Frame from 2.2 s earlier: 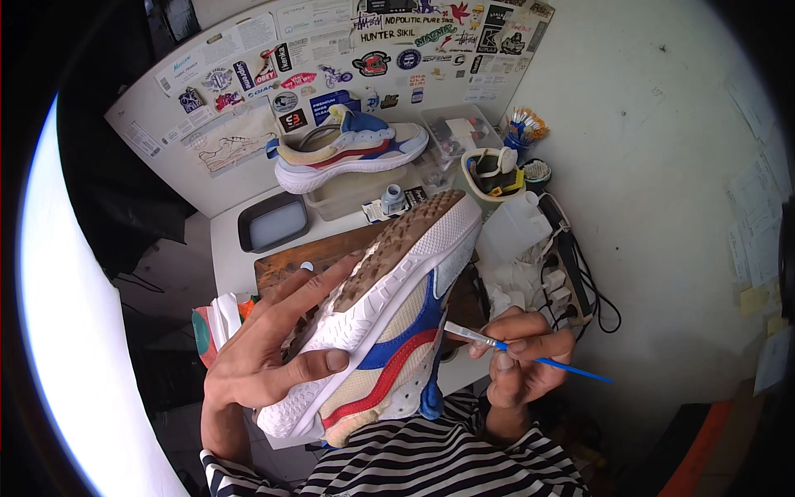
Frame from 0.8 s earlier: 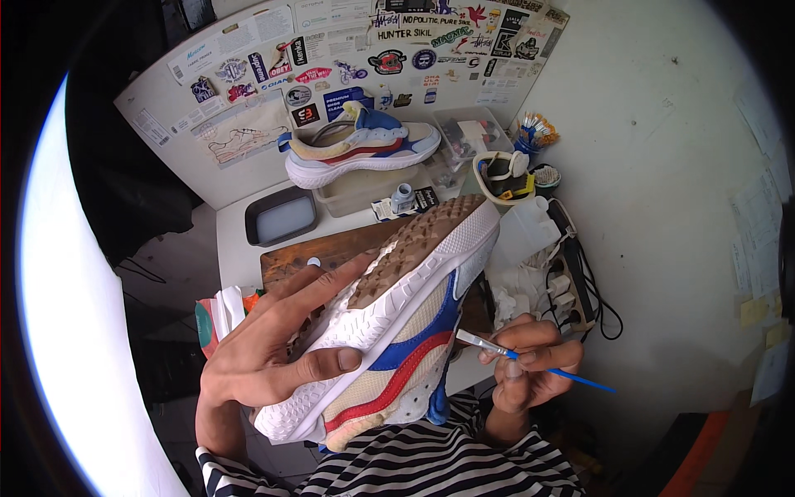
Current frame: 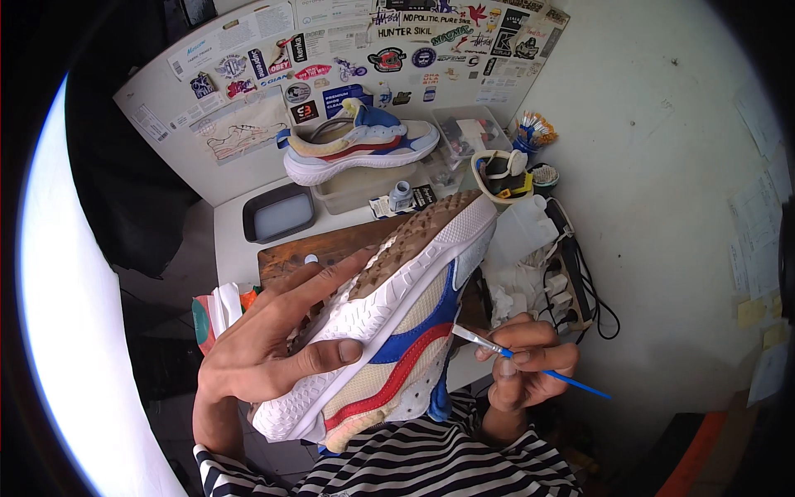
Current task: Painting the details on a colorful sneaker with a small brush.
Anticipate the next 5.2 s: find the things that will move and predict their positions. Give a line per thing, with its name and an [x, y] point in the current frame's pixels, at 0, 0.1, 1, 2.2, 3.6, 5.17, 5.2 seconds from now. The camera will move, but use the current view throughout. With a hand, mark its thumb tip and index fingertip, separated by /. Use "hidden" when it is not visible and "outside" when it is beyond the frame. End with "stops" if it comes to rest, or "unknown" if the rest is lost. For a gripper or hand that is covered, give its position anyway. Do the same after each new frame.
colorful sneaker: [379, 321] [379, 320] [378, 320] [375, 312] [383, 301] [328, 311] [328, 311]
small blue paintbrush: [530, 363] [531, 362] [529, 367] [525, 361] [524, 358] [438, 256] [438, 256]
left hand: [350, 363]/[350, 262] [350, 363]/[352, 262] [358, 356]/[358, 255] [358, 359]/[349, 244] [359, 365]/[338, 247] [308, 336]/[283, 283] [309, 336]/[285, 284]
right hand: [500, 363]/[522, 355] [502, 362]/[523, 354] [500, 365]/[521, 359] [497, 358]/[519, 350] [497, 355]/[519, 347] [417, 255]/[422, 255] [417, 255]/[422, 255]

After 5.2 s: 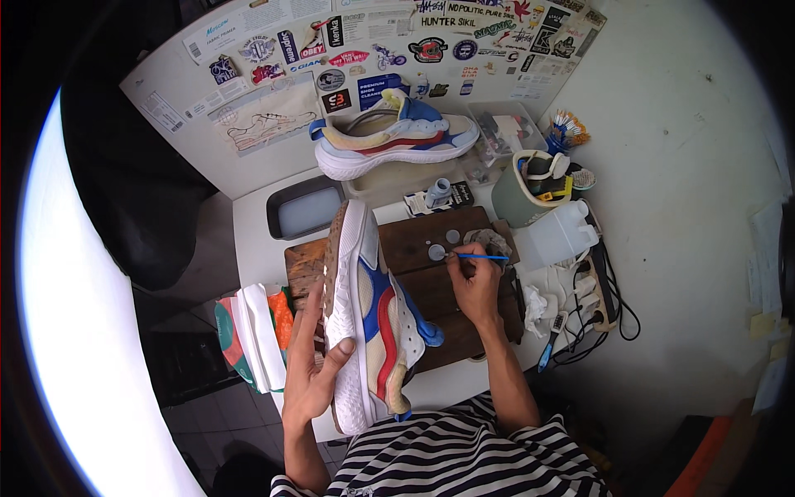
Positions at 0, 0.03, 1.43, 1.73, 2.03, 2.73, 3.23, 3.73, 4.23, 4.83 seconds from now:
colorful sneaker: [370, 317] [370, 317] [402, 300] [491, 289] [513, 291] [522, 287] stops
small blue paintbrush: [476, 256] [476, 256] [560, 294] [614, 359] [615, 361] [621, 345] [621, 342] [622, 342] [623, 345] [618, 347]
left hand: [351, 346]/[318, 287] [352, 346]/[320, 287] [403, 336]/[355, 242] [497, 341]/[448, 223] [511, 345]/[466, 224] [501, 363]/[473, 225] [502, 371]/[477, 226] [508, 376]/[464, 233] stops
right hand: [454, 255]/[458, 255] [454, 255]/[459, 255] [540, 288]/[549, 278] [594, 352]/[610, 349] [596, 352]/[610, 349] [599, 337]/[619, 332] [602, 338]/[617, 330] [604, 339]/[619, 331] [603, 342]/[620, 334] [600, 342]/[616, 336]

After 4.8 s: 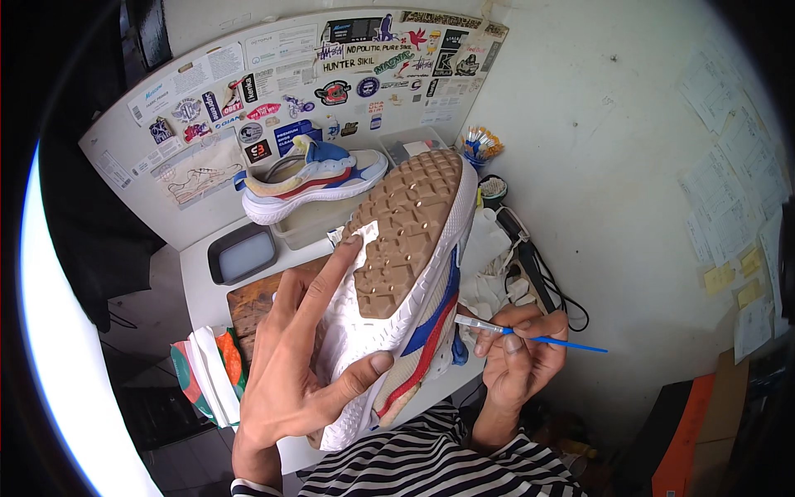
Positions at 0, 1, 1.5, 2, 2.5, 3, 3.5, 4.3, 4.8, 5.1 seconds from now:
colorful sneaker: [397, 296] [390, 300] [388, 301] [351, 321] [284, 357] [297, 349] [288, 329] [284, 330] [305, 320] [319, 326]
small blue paintbrush: [530, 335] [524, 338] [524, 338] [486, 329] [410, 280] [396, 280] [403, 279] [405, 281] [467, 333] [475, 339]
left hand: [399, 371]/[344, 252] [391, 369]/[337, 254] [392, 365]/[337, 251] [324, 342]/[303, 281] [252, 374]/[271, 344] [270, 372]/[263, 316] [277, 367]/[246, 285] [272, 371]/[241, 292] [292, 375]/[265, 260] [306, 384]/[278, 261]
right hand: [508, 334]/[526, 326] [502, 335]/[520, 327] [501, 335]/[519, 327] [465, 332]/[480, 323] [392, 285]/[393, 279] [376, 285]/[378, 280] [382, 283]/[384, 277] [380, 287]/[384, 281] [446, 334]/[457, 325] [447, 339]/[462, 330]

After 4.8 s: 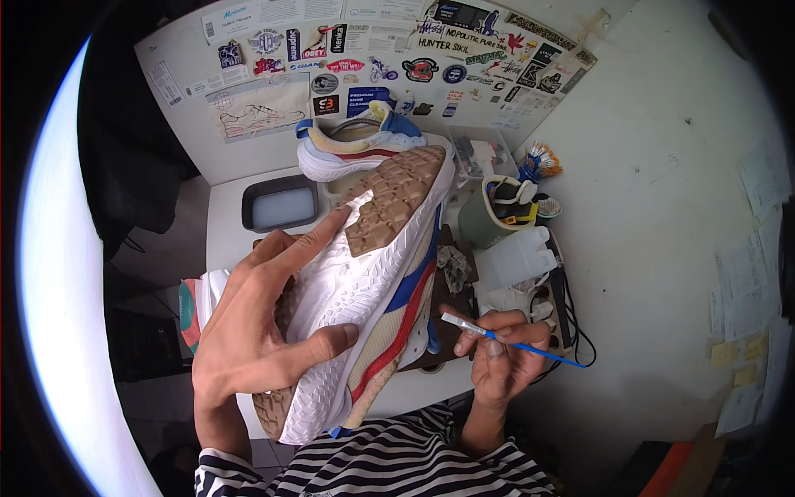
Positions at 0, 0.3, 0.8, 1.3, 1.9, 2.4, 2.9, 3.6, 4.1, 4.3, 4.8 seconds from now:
colorful sneaker: [363, 293] [379, 304] [382, 306] [379, 307] [377, 311] [376, 313] [375, 311] [373, 311] [373, 307] [383, 299] [385, 300]
small blue paintbrush: [513, 343] [519, 351] [520, 349] [519, 345] [517, 353] [517, 354] [517, 357] [515, 356] [517, 364] stops
left hand: [338, 351]/[327, 217] [355, 364]/[344, 223] [359, 367]/[348, 222] [357, 368]/[347, 221] [351, 362]/[347, 226] [356, 363]/[351, 226] [354, 357]/[351, 224] [351, 355]/[349, 221] [354, 353]/[348, 221] [364, 360]/[351, 215] [360, 355]/[363, 214]
right hand: [493, 340]/[505, 333] [492, 345]/[509, 339] [493, 343]/[510, 333] [496, 342]/[512, 332] [493, 348]/[509, 340] [491, 349]/[507, 341] [492, 351]/[506, 345] [490, 348]/[501, 341] [494, 356]/[509, 349] stops

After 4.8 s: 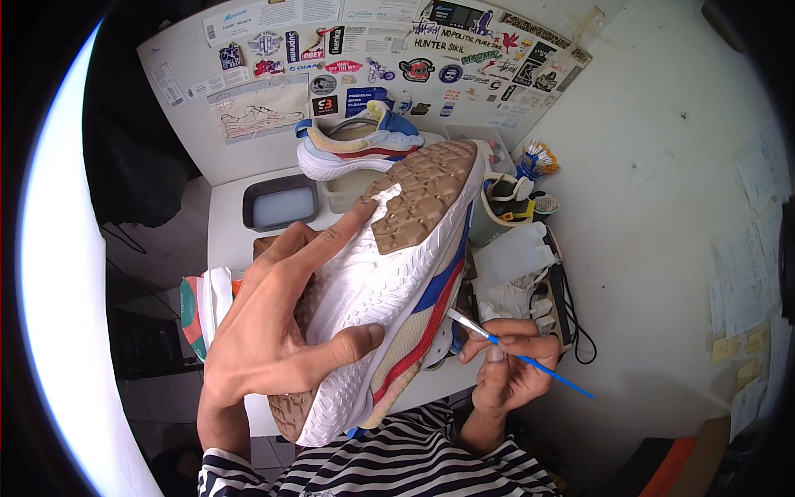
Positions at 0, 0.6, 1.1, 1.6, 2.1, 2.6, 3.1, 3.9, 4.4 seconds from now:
colorful sneaker: [380, 291] [380, 293] [384, 290] [383, 291] [380, 291] [339, 283] [306, 298] [314, 295] [355, 262]
small blue paintbrush: [519, 355] [520, 357] [521, 361] [521, 360] [518, 361] [518, 309] [450, 285] [435, 275] [532, 337]
left hand: [356, 345]/[359, 207] [356, 356]/[350, 212] [358, 348]/[359, 209] [362, 350]/[360, 209] [360, 351]/[359, 208] [322, 345]/[292, 237] [307, 342]/[246, 271] [309, 338]/[262, 270] [333, 326]/[304, 217]
right hand: [494, 346]/[510, 341] [493, 348]/[512, 342] [498, 354]/[514, 345] [498, 353]/[514, 347] [495, 353]/[510, 347] [504, 306]/[511, 296] [430, 280]/[434, 276] [414, 269]/[418, 266] [519, 334]/[529, 326]

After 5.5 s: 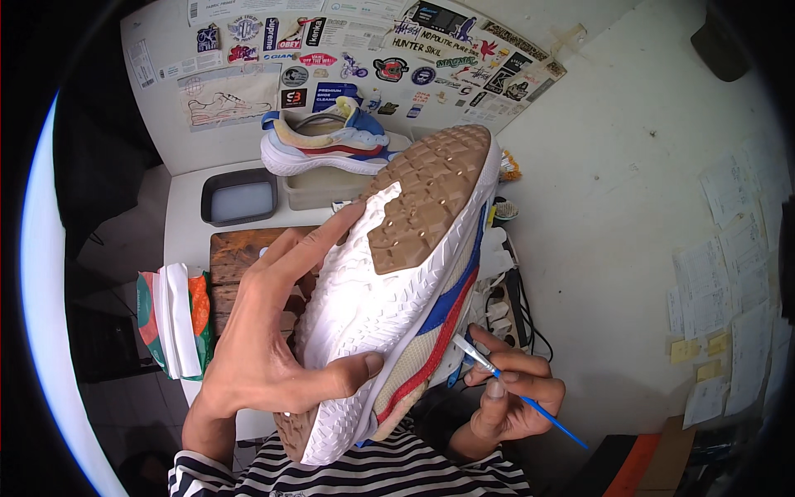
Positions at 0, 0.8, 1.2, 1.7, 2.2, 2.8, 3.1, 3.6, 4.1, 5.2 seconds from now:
colorful sneaker: [395, 292] [400, 293] [400, 294] [397, 297] [394, 291] [370, 305] [365, 323] [355, 328] [370, 341] [378, 353]
small blue paintbrush: [520, 394] [524, 392] [523, 388] [519, 390] [515, 393] [530, 363] [509, 370] [507, 351] [512, 363] [521, 365]
left hand: [359, 369]/[354, 214] [359, 374]/[355, 220] [357, 375]/[353, 221] [358, 375]/[350, 221] [365, 369]/[353, 216] [336, 358]/[302, 253] [334, 350]/[304, 272] [349, 332]/[318, 256] [373, 308]/[368, 271] [410, 301]/[392, 295]

